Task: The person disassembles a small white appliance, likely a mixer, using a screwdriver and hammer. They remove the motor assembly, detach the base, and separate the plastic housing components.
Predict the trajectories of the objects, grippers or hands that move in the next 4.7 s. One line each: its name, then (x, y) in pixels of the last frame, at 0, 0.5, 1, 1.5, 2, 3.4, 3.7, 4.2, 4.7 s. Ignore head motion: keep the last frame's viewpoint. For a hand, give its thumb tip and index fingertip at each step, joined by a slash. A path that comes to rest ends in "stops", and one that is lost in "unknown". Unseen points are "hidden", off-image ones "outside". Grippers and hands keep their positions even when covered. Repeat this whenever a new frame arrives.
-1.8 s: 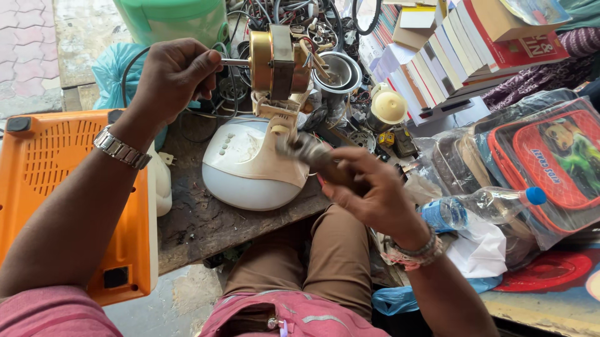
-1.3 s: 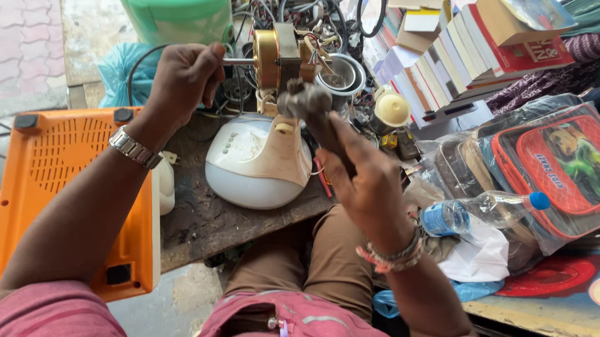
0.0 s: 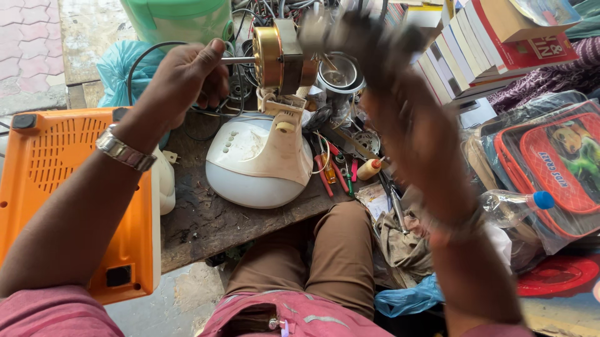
ball-peen hammer with wooden handle: (366, 49) (359, 120) (355, 161) (352, 187) (324, 217) (397, 98) (369, 95) (368, 112) (351, 181)
left hand: (219, 45)/(223, 75) (228, 65)/(225, 72) (228, 55)/(223, 83) (216, 48)/(214, 85) (217, 49)/(215, 81) (231, 61)/(232, 56) (229, 62)/(231, 58) (206, 51)/(208, 59) (197, 37)/(192, 79)

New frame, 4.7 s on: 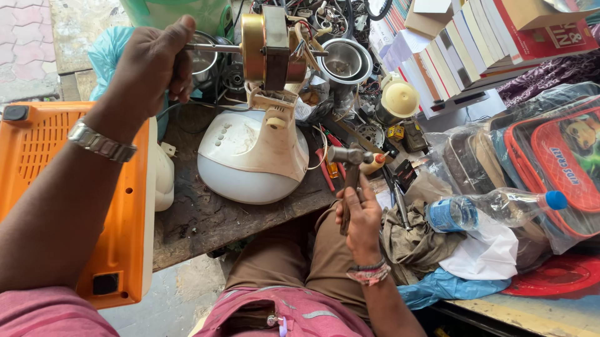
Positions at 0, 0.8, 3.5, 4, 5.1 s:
ball-peen hammer with wooden handle: (352, 176) (346, 190) hidden hidden (385, 232)
small crumpled grey plastic bag: (318, 111) (318, 111) (318, 111) (299, 106) (374, 304)
left hand: (186, 23)/(182, 69) (198, 48)/(200, 45) (275, 101)/(277, 28) (261, 299)/(264, 278) (366, 329)/(396, 261)
right hand: (348, 190)/(356, 171) (344, 204)/(349, 185) (328, 118)/(326, 92) (305, 93)/(300, 99) (383, 297)/(374, 286)

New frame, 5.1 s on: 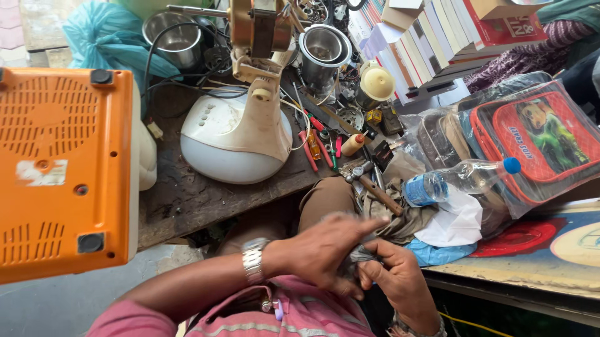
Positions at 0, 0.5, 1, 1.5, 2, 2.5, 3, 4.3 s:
cream fan stand with brass-coloured motor: (260, 82) (260, 82) (260, 82) (260, 82) (260, 82) (260, 82) (263, 137) (248, 150)
round pale grey fan base: (232, 154) (232, 154) (232, 154) (232, 154) (232, 154) (232, 154) (230, 185) (243, 215)
small crumpled grey plastic bag: (359, 259) (385, 319) outside outside hidden hidden hidden hidden
left hand: (351, 288)/(377, 225) (351, 312)/(365, 299) outside outside (361, 327)/(392, 294) (276, 209)/(269, 210) (291, 149)/(254, 126) (236, 148)/(199, 124)
right hand: (365, 265)/(357, 256) outside outside outside outside (523, 325)/(543, 323) (302, 286)/(300, 272) (294, 204)/(306, 187)

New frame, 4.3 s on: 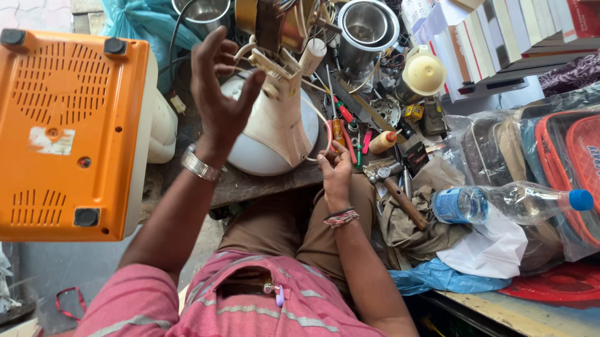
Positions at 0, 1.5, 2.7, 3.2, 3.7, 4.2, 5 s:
cream fan stand with brass-coloured motor: (277, 77) (293, 51) (281, 66) (281, 66) (281, 66) (281, 66) (290, 67)
round pale grey fan base: (265, 145) (276, 113) (257, 135) (257, 135) (257, 135) (257, 135) (259, 130)
left hand: (265, 74)/(230, 40) (268, 30)/(281, 54) (255, 118)/(254, 120) (296, 102)/(255, 55) (271, 149)/(232, 111) (275, 154)/(233, 115) (282, 157)/(236, 119)
right hand: (319, 157)/(333, 142) (271, 86)/(304, 45) (318, 163)/(322, 151) (317, 162)/(320, 150) (315, 165)/(318, 154) (288, 142)/(315, 110) (274, 102)/(281, 76)

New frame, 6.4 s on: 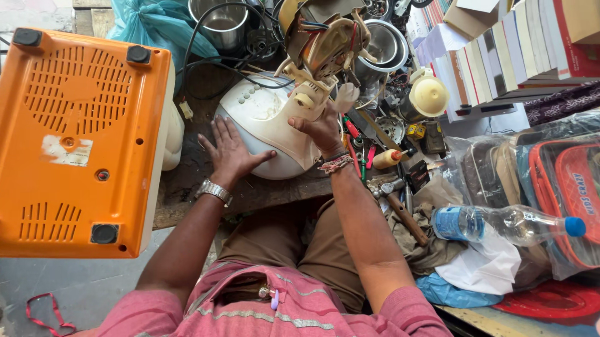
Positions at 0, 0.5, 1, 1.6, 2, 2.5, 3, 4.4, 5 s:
cream fan stand with brass-coloured motor: (306, 92) (309, 92) (310, 96) (305, 88) (308, 88) (298, 76) stops
round pale grey fan base: (268, 148) (273, 148) (274, 152) (271, 145) (275, 149) (290, 149) (296, 142) (297, 137) (294, 137)
green-handled screwdriver: (363, 165) (363, 165) (363, 165) (363, 165) (363, 165) (363, 165) (363, 165) (376, 173) (345, 160)
left hand: (275, 155)/(224, 119) (269, 142)/(229, 111) (269, 107)/(257, 89) (299, 130)/(264, 92) (333, 110)/(302, 80) (320, 65)/(287, 41) (304, 48)/(280, 36) (300, 33)/(279, 22) (298, 32)/(280, 27)
right hand: (290, 121)/(297, 92) (292, 119)/(298, 93) (295, 124)/(305, 92) (327, 155)/(343, 140) (324, 165)/(331, 163) (306, 163)/(303, 154) (306, 164)/(305, 153) (379, 181)/(383, 172) (345, 166)/(351, 154)

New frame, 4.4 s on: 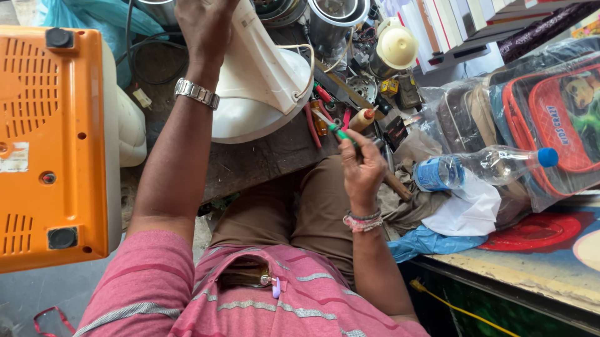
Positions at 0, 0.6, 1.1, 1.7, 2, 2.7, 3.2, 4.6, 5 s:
cream fan stand with brass-coloured motor: (244, 42) (243, 43) (245, 43) (244, 39) (246, 36) (234, 23) (284, 45) (241, 97) (256, 83)
round pale grey fan base: (255, 109) (252, 109) (251, 115) (255, 112) (257, 112) (258, 125) (291, 167) outside outside
green-handled screwdriver: (341, 136) (307, 126) (308, 119) (311, 99) (331, 114) (298, 140) (347, 191) (350, 55) (333, 127)
left hand: outside outside outside outside outside outside outside (235, 70)/(244, 81) (240, 38)/(250, 49)
right hand: (345, 143)/(348, 133) (307, 132)/(311, 119) (301, 121)/(306, 111) (301, 102)/(304, 96) (326, 111)/(327, 109) (277, 133)/(279, 128) (329, 184)/(330, 182) (337, 42)/(332, 51) (322, 124)/(314, 111)

